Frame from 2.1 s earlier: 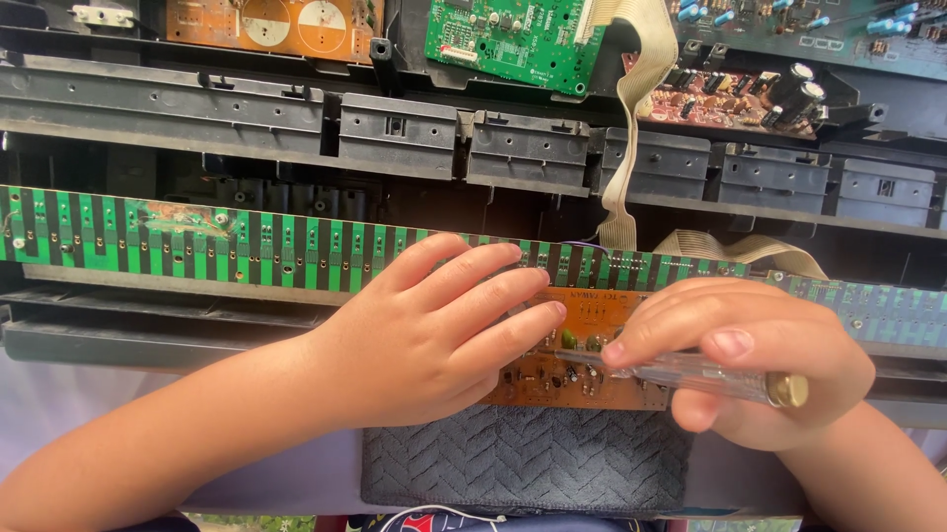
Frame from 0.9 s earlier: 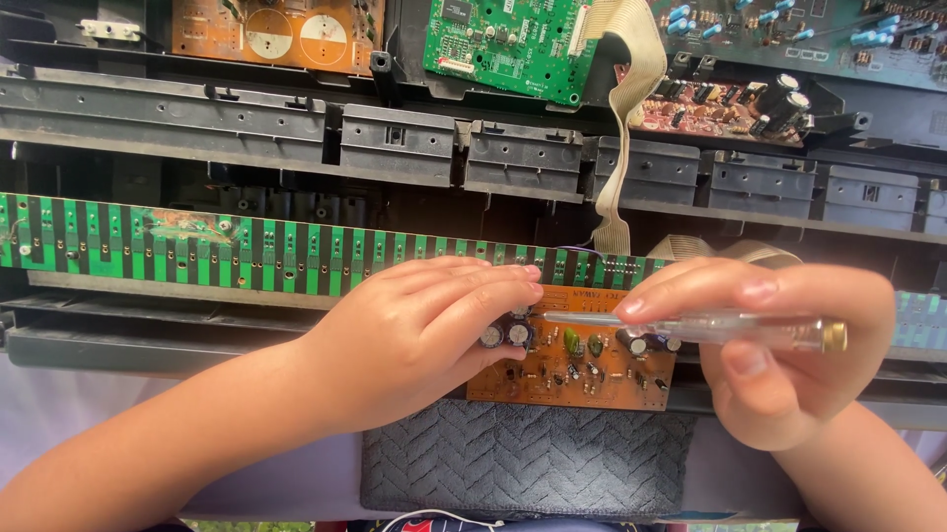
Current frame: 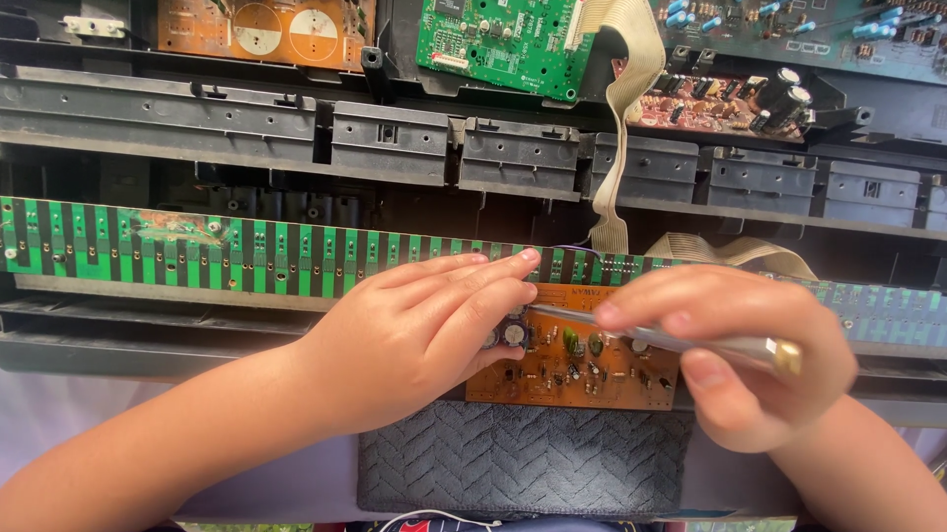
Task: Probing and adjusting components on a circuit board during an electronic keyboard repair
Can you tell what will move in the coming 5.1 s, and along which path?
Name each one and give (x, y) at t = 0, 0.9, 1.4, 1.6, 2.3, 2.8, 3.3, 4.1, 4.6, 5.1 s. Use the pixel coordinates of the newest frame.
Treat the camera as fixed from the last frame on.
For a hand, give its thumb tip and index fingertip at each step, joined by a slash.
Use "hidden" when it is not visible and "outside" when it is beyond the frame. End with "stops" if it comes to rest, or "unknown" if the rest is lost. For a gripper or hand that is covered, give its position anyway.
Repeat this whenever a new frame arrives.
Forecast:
clear-handled tester screwdriver with brass cap: (673, 338) (677, 315) (681, 321) (695, 318) (724, 310) (687, 317) (699, 311) (721, 307) (747, 293) (755, 298)
right hand: (705, 354)/(682, 328) (707, 316)/(710, 284) (708, 319)/(722, 289) (720, 311)/(739, 284) (747, 299)/(769, 277) (712, 313)/(729, 286) (726, 297)/(741, 278) (752, 292)/(765, 275) (784, 266)/(786, 253) (787, 269)/(801, 259)

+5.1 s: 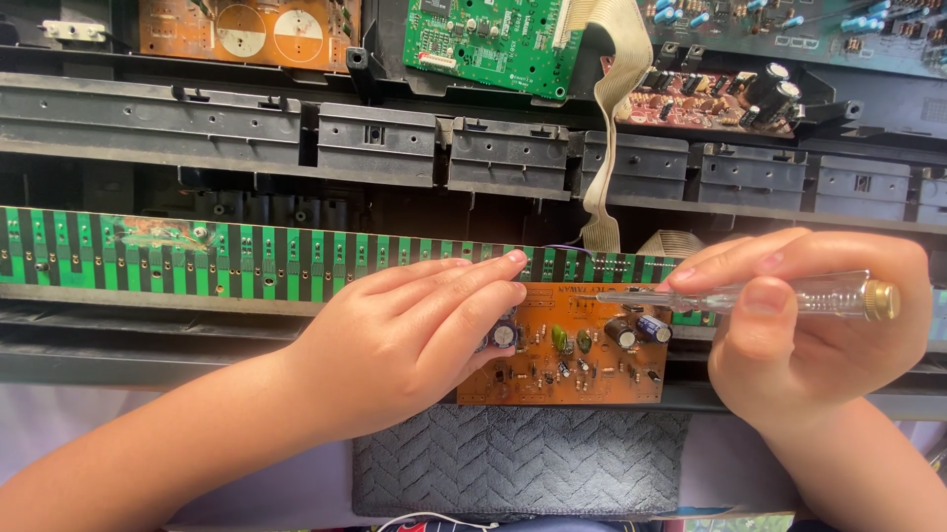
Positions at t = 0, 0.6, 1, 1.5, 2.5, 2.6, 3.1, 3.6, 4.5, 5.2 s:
clear-handled tester screwdriver with brass cap: (744, 299) (757, 321) (736, 332) (758, 342) (727, 349) (736, 351) (753, 349) (696, 344) (689, 430) (654, 426)
right hand: (775, 270)/(789, 259) (777, 297)/(796, 282) (758, 324)/(758, 306) (789, 331)/(795, 314) (751, 358)/(759, 331) (757, 359)/(766, 331) (791, 357)/(795, 326) (705, 366)/(705, 320) (722, 511)/(709, 434) (688, 505)/(656, 424)

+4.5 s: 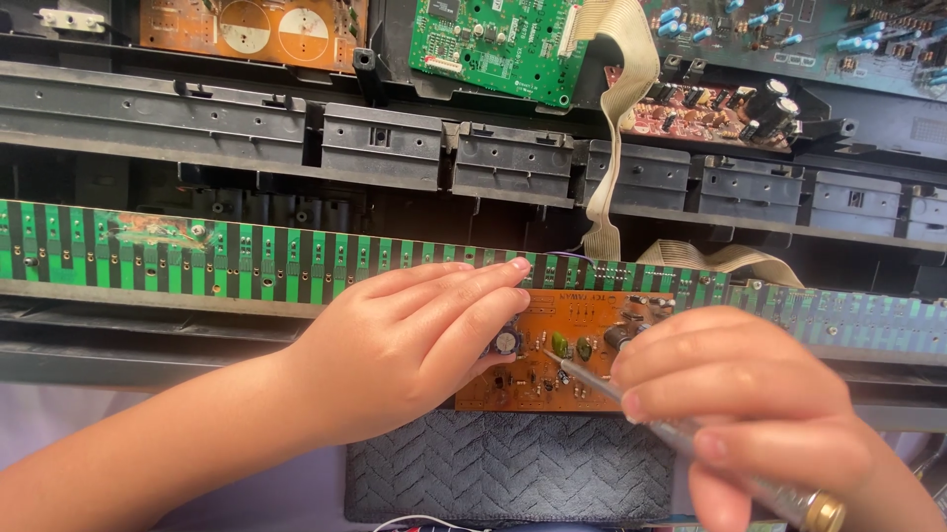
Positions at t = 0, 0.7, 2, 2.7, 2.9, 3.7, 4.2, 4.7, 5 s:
clear-handled tester screwdriver with brass cap: (691, 439) (656, 434) (831, 314) (778, 307) (774, 310) (779, 292) stops
left hand: (511, 346)/(513, 295) (508, 343)/(516, 295) (513, 348)/(513, 297) (520, 351)/(516, 300) (522, 351)/(517, 299) (525, 359)/(530, 296) (517, 370)/(525, 286) stops
right hand: (724, 520)/(710, 443) (691, 514)/(657, 433) (931, 345)/(847, 279) (795, 327)/(758, 274) (786, 339)/(750, 282) (818, 301)/(757, 259) stops

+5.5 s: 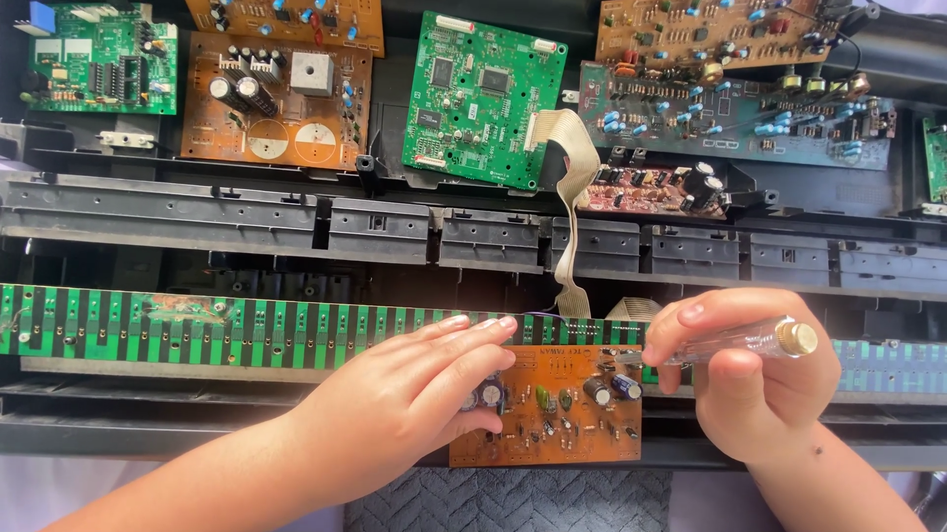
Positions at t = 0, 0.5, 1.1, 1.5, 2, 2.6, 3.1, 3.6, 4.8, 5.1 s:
clear-handled tester screwdriver with brass cap: (712, 349) (713, 346) (714, 333) (691, 355) (699, 367) (678, 401) (657, 462) (667, 467) (709, 415) (711, 418)
left hand: (504, 425)/(501, 360) (509, 420)/(502, 358) (509, 412)/(502, 358) (506, 411)/(502, 359) stops
right hand: (736, 354)/(696, 323) (735, 348)/(693, 319) (752, 337)/(703, 308) (709, 363)/(659, 329) (719, 380)/(675, 358) (693, 431)/(651, 395) (685, 518)/(611, 478) (690, 503)/(631, 485) (749, 446)/(653, 413) (757, 457)/(653, 417)

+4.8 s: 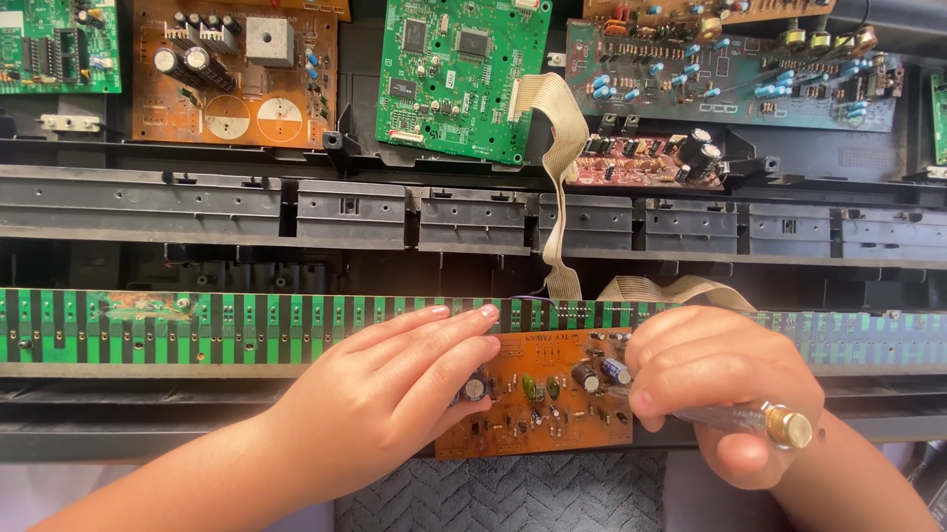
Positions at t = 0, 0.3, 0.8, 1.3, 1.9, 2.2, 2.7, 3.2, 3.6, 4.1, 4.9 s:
clear-handled tester screwdriver with brass cap: (703, 411) (706, 414) (704, 411) (717, 448) (735, 442) (701, 459) (701, 450) (721, 430) (716, 405) (731, 379) (722, 418)
left hand: (493, 398)/(487, 346) (493, 398)/(486, 344) (491, 397)/(486, 347) (490, 396)/(486, 347) (490, 396)/(489, 345) (489, 395)/(489, 344) (490, 398)/(488, 344) (491, 402)/(486, 353) (489, 404)/(492, 353) (485, 393)/(488, 340) (479, 390)/(494, 327)
right hand: (747, 447)/(643, 406) (755, 460)/(643, 411) (758, 459)/(647, 414) outside/(646, 469) (801, 519)/(659, 467) (751, 517)/(644, 476) outside/(638, 450) (794, 525)/(652, 415) (759, 461)/(654, 390) (768, 411)/(667, 367) (743, 457)/(653, 376)

